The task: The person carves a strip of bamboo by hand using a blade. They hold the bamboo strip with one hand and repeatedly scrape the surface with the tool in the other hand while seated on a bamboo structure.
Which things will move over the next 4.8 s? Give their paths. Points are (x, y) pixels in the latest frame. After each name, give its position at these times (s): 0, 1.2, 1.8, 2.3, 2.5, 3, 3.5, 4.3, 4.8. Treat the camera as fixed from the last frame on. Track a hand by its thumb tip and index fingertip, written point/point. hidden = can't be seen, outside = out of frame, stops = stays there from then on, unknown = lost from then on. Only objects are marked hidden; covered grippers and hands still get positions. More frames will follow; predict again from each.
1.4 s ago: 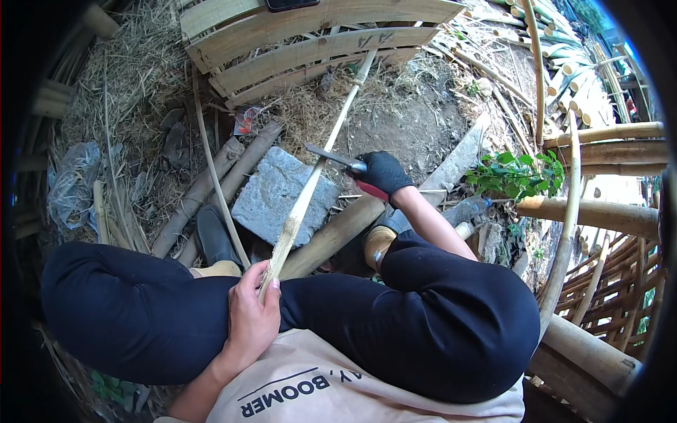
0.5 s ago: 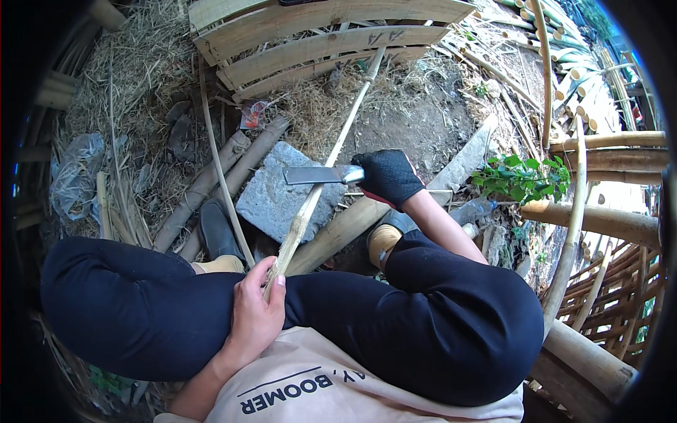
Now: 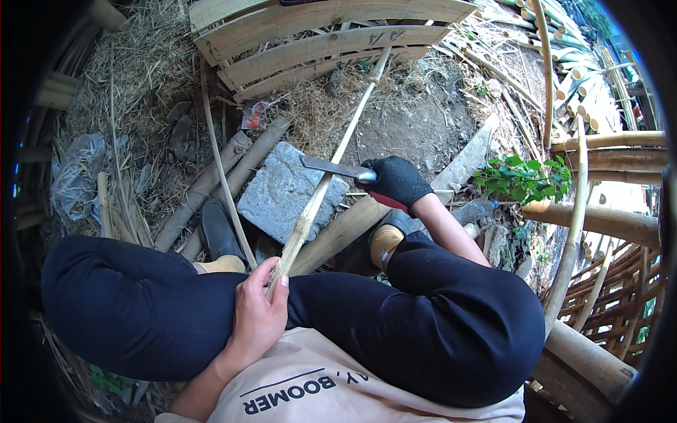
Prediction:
steel carving knife: (341, 169) (344, 161) (354, 146) (336, 157) (349, 147) (352, 149) (374, 120) (350, 156) (359, 140)
right hand: (364, 182)/(365, 175) (363, 178)/(365, 172) (368, 168)/(376, 167) (356, 181)/(363, 167) (369, 166)/(371, 161) (363, 182)/(373, 179) (381, 149)/(392, 146) (364, 177)/(369, 172) (373, 167)/(381, 160)

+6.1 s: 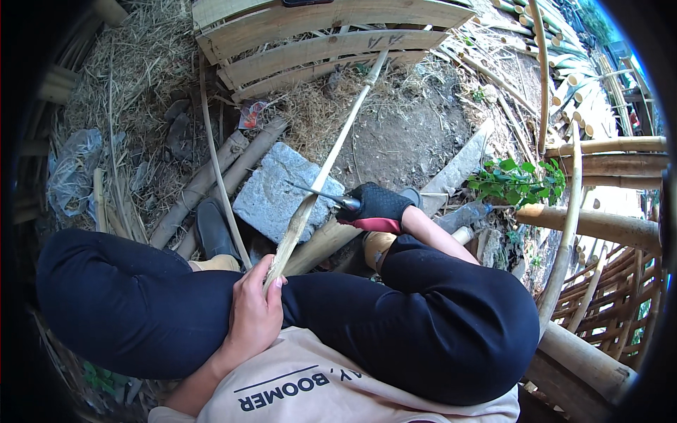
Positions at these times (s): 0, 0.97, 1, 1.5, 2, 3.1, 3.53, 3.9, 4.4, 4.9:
steel carving knife: (326, 196) (349, 163) (347, 167) (312, 220) (326, 185) (335, 178) (331, 193) (333, 182) (333, 181) (356, 146)
right hand: (341, 221)/(351, 215) (352, 194)/(361, 194) (349, 198)/(358, 200) (334, 231)/(336, 223) (341, 202)/(350, 197) (342, 197)/(348, 187) (344, 206)/(346, 196) (353, 197)/(353, 190) (353, 192)/(352, 184) (365, 170)/(370, 171)

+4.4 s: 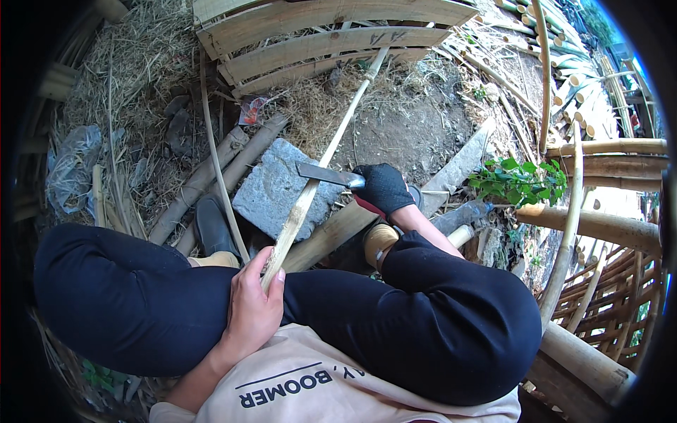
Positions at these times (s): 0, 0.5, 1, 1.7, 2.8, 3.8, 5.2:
steel carving knife: (332, 177) (355, 142) (329, 180) (348, 149) (326, 185) (309, 192) (329, 175)
right hand: (352, 188)/(352, 181) (364, 166)/(370, 167) (337, 198)/(346, 190) (354, 172)/(363, 173) (344, 206)/(352, 197) (337, 213)/(345, 203) (356, 187)/(358, 182)

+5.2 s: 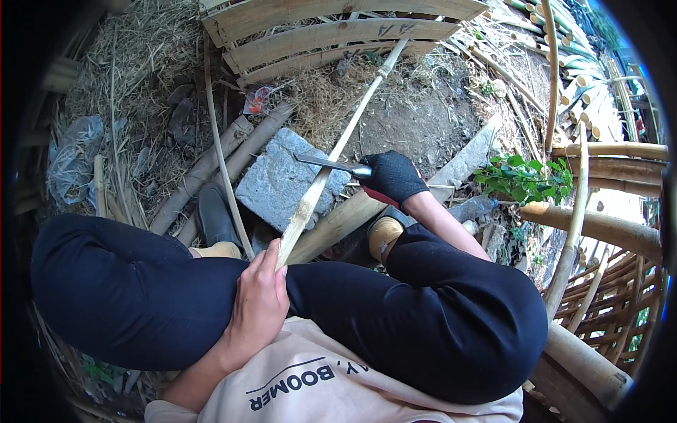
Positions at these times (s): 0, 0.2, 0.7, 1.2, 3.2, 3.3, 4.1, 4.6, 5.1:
steel carving knife: (334, 165) (360, 136) (362, 135) (341, 148) (358, 116) (363, 108) (373, 94) (366, 102) (379, 85)
left hand: (280, 269)/(278, 242) (280, 268)/(277, 242) (281, 270)/(280, 241) (278, 268)/(277, 241) (276, 272)/(274, 246) (277, 271)/(274, 245) (272, 270)/(268, 244) (272, 273)/(269, 246) (266, 275)/(267, 248)
right hand: (361, 178)/(363, 174) (379, 156)/(382, 155) (370, 165)/(380, 165) (361, 164)/(368, 163) (372, 140)/(381, 137) (377, 134)/(387, 132) (387, 119)/(394, 119) (393, 120)/(395, 119) (401, 111)/(401, 110)

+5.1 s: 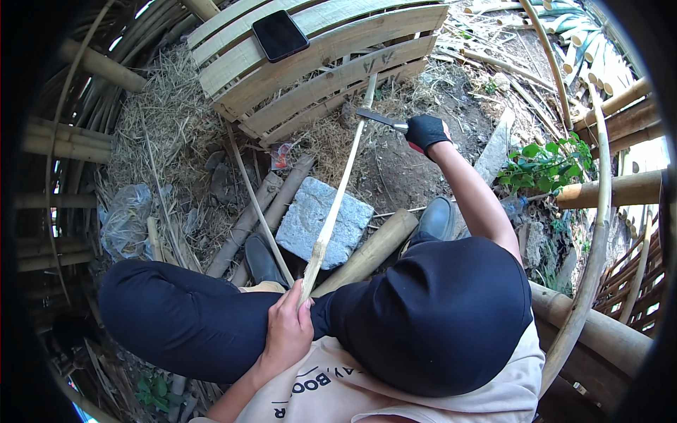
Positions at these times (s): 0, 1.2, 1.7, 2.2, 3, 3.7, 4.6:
long pale bamboo strip: (326, 231) (312, 228) (312, 231) (299, 254) (274, 272) (292, 281) (270, 288)
steel carving knife: (382, 118) (357, 128) (372, 137) (342, 196) (309, 217) (297, 240) (306, 214)
left hand: (302, 305)/(301, 283) (291, 299)/(291, 276) (294, 312)/(281, 271) (282, 310)/(278, 279) (267, 338)/(262, 309) (296, 319)/(293, 297) (274, 329)/(266, 298)
right hand: (408, 137)/(409, 136) (394, 134)/(395, 132) (413, 138)/(416, 136) (386, 189)/(384, 170) (347, 202)/(344, 190) (330, 249)/(330, 221) (316, 245)/(327, 223)

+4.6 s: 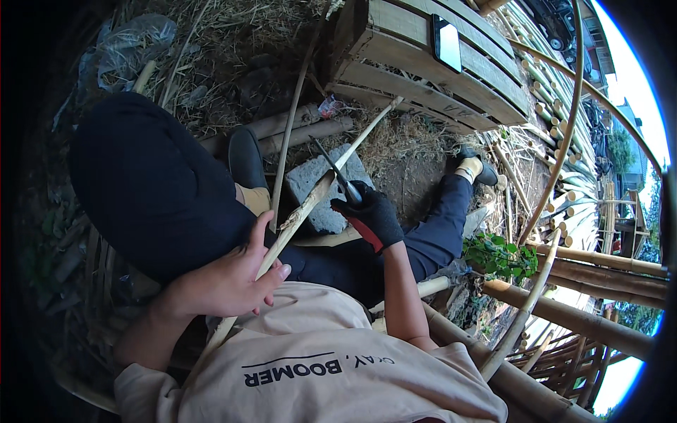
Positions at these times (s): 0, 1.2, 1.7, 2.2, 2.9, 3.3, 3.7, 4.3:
long pale bamboo strip: (294, 220) (299, 209) (302, 212) (310, 207) stops
steel carving knife: (337, 172) (347, 155) (349, 167) (364, 158) (349, 170) (355, 173) (352, 173) (365, 158)
left hand: (283, 266)/(270, 227) (290, 230)/(303, 242) (296, 236)/(309, 242) (298, 241)/(310, 247) stops
right hand: (332, 205)/(346, 191) (331, 182)/(338, 181) (337, 188)/(344, 188) (353, 180)/(361, 186) (344, 188)/(349, 189) (341, 185)/(341, 180) (345, 187)/(346, 182) (357, 181)/(366, 186)

